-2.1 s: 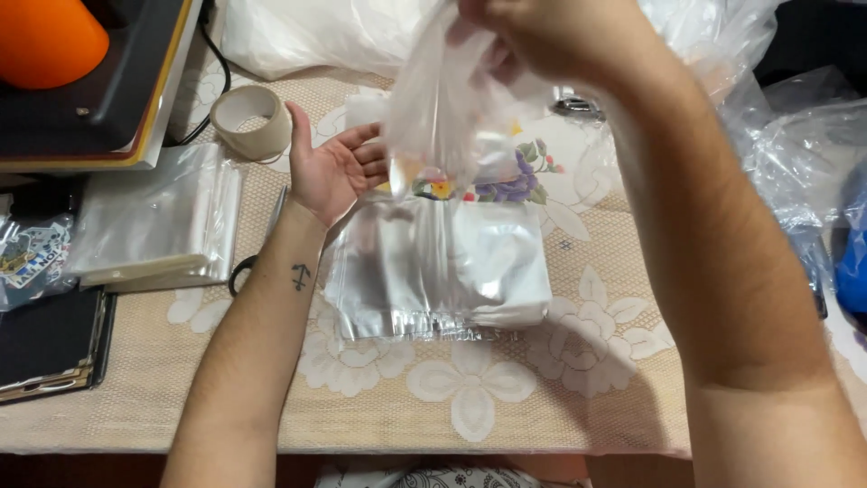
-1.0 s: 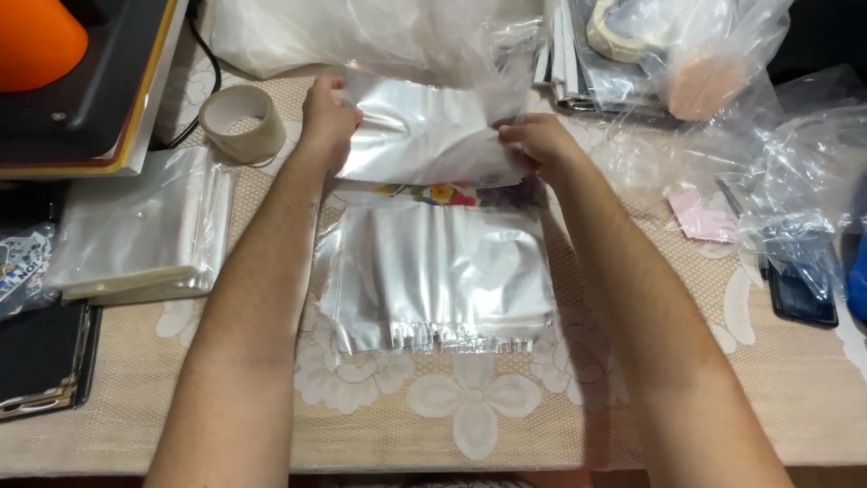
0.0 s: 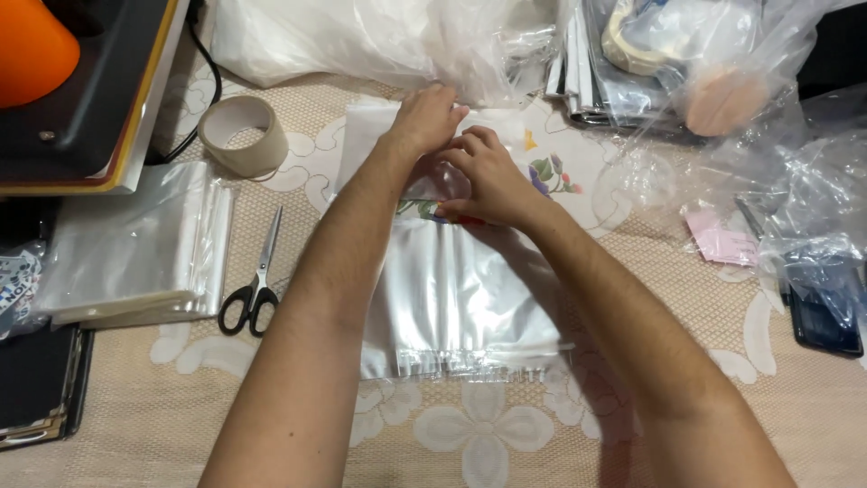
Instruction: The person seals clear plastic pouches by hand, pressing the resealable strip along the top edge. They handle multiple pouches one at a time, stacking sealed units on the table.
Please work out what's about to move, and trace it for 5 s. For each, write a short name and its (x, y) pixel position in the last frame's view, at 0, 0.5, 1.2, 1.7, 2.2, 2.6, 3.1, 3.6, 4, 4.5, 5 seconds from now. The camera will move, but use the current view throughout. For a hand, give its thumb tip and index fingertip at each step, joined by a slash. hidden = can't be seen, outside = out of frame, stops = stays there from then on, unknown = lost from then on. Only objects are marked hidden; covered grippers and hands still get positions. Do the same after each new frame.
left hand: (465, 108)/(454, 112) (473, 107)/(461, 112) (507, 321)/(510, 281) (511, 322)/(508, 289) (489, 291)/(478, 291) (506, 313)/(516, 298) (505, 319)/(513, 306) (514, 325)/(516, 314) (504, 314)/(506, 307) (493, 294)/(497, 247) (502, 303)/(510, 296)
right hand: (435, 215)/(433, 164) (442, 204)/(448, 169) (532, 328)/(523, 297) (525, 298)/(528, 297) (557, 337)/(541, 305) (543, 317)/(535, 312) (559, 364)/(533, 322) (536, 303)/(539, 291) (538, 312)/(549, 281) (534, 298)/(531, 290) (531, 286)/(528, 280)

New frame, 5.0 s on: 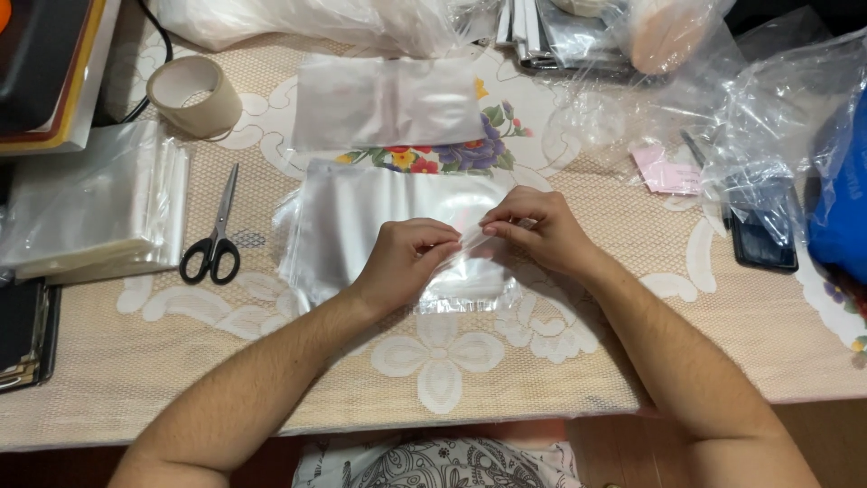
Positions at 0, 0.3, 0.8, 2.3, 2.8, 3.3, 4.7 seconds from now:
left hand: (456, 244)/(464, 238) (455, 243)/(453, 234) (445, 232)/(449, 199) (463, 254)/(470, 245) (461, 258)/(466, 249) (460, 246)/(454, 239) (461, 251)/(459, 242)
right hand: (484, 227)/(481, 221) (482, 226)/(479, 220) (483, 218)/(481, 216) (493, 242)/(507, 227) (489, 237)/(504, 226) (483, 246)/(486, 232) (483, 230)/(483, 227)

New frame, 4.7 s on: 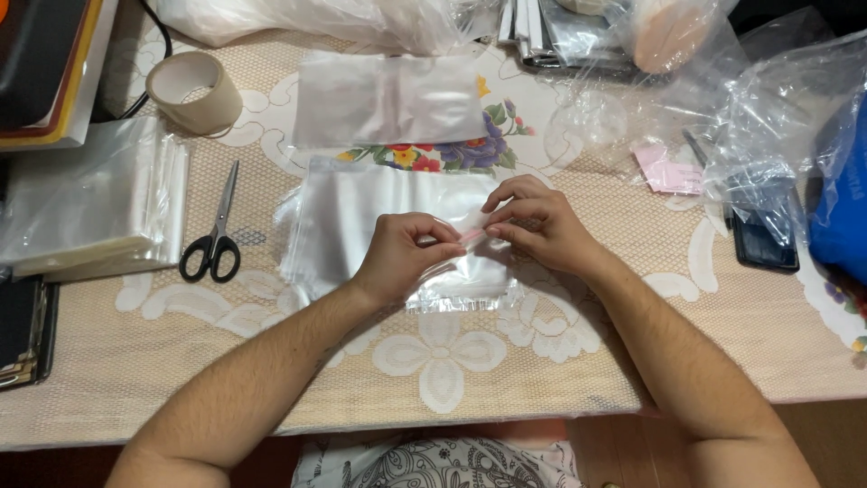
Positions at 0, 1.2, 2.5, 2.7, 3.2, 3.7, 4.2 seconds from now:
left hand: (463, 250)/(461, 241) (459, 245)/(469, 231) (460, 236)/(471, 226) (466, 252)/(470, 243) (447, 239)/(470, 217) (462, 250)/(467, 244) (467, 249)/(453, 240)
right hand: (485, 230)/(485, 226) (501, 268)/(495, 267) (491, 245)/(494, 238) (488, 239)/(497, 232) (492, 258)/(493, 250) (484, 237)/(493, 229) (491, 244)/(489, 233)

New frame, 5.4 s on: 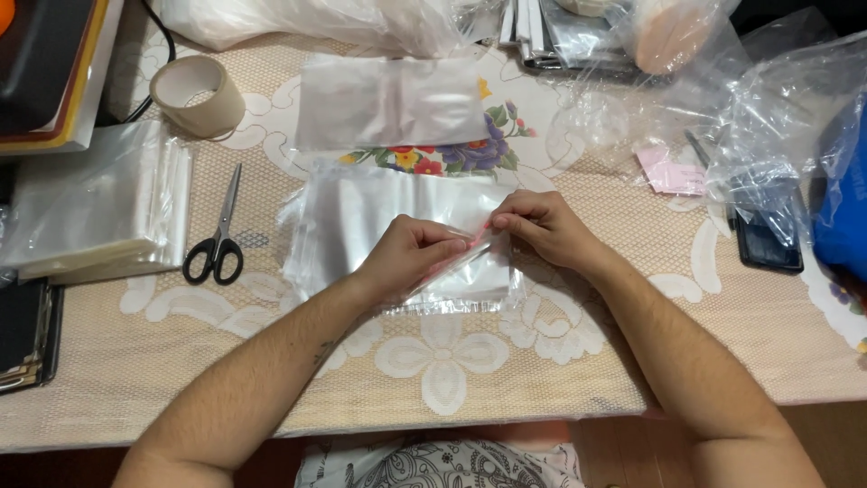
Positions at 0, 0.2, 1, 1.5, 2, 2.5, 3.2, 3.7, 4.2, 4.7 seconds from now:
clear plastic pouch: (412, 236) (413, 236) (417, 238) (418, 223) (442, 187) (432, 138) (415, 166) (399, 103) (410, 106) (400, 99)
left hand: (470, 246)/(476, 241) (470, 253)/(469, 244) (479, 263)/(483, 261) (444, 220)/(409, 168) (328, 140)/(332, 123) (357, 159)/(356, 139) (365, 154)/(354, 136) (334, 61)/(315, 38) (336, 72)/(336, 41) (418, 57)/(408, 64)
right hand: (494, 219)/(488, 228) (493, 227)/(490, 223) (528, 171)/(476, 233) (490, 233)/(476, 216) (524, 194)/(513, 175) (510, 161)/(500, 144) (490, 170)/(480, 166) (469, 91)/(470, 88) (465, 92)/(492, 53) (406, 153)/(403, 104)

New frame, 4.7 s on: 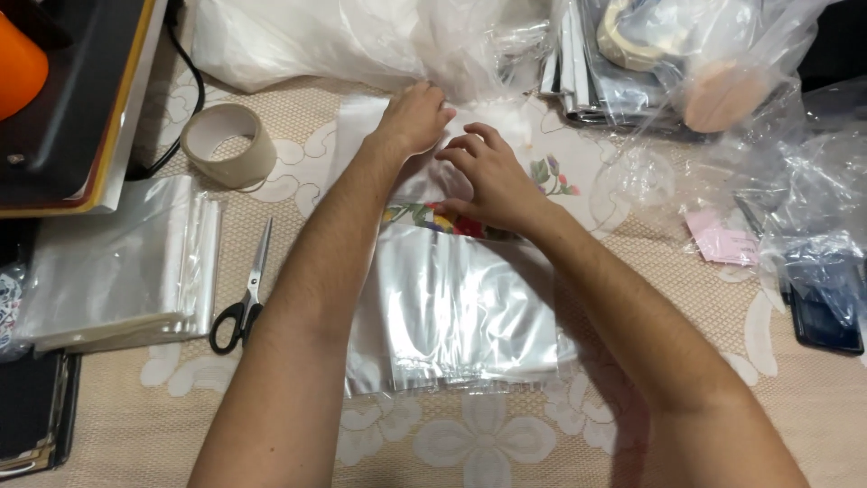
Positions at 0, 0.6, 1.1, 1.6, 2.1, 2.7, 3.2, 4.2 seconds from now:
left hand: (451, 105)/(439, 110) (468, 199)/(466, 172) (521, 369)/(509, 323) (524, 391)/(501, 329) (496, 313)/(489, 315) (486, 307)/(480, 304) (492, 320)/(511, 314) (502, 324)/(505, 320)
right hand: (439, 211)/(438, 160) (512, 294)/(498, 263) (538, 365)/(522, 338) (532, 371)/(519, 346) (553, 297)/(523, 285) (541, 372)/(516, 327) (535, 355)/(522, 344) (520, 308)/(520, 300)

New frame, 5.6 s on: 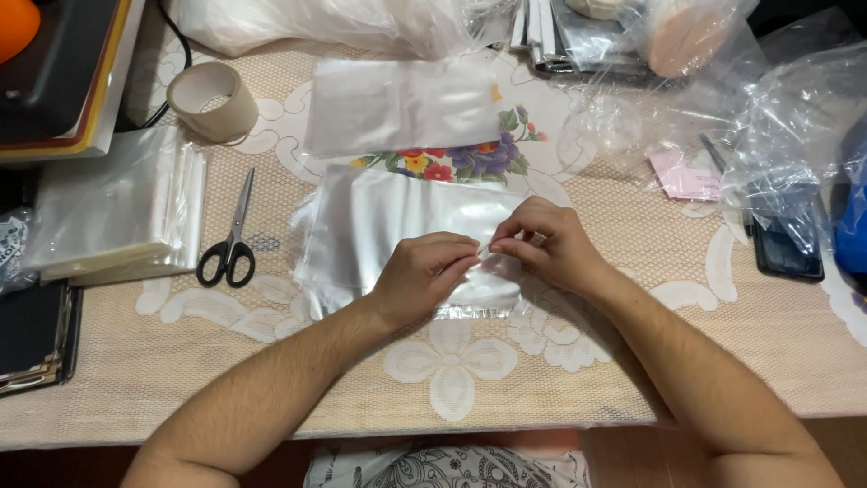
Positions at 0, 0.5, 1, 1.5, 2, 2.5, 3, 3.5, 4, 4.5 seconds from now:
left hand: (475, 260)/(482, 250) (458, 244)/(467, 198) (484, 271)/(484, 253) (479, 266)/(484, 252) (475, 277)/(501, 258) (477, 276)/(502, 256) (462, 241)/(474, 226) (478, 262)/(485, 251) (466, 244)/(474, 222) (460, 246)/(479, 232)
right hand: (492, 247)/(495, 239) (514, 293)/(500, 280) (503, 255)/(504, 245) (499, 237)/(500, 238) (496, 234)/(497, 232) (496, 238)/(499, 223) (507, 270)/(500, 266) (495, 242)/(503, 237) (517, 295)/(504, 267) (508, 272)/(507, 263)

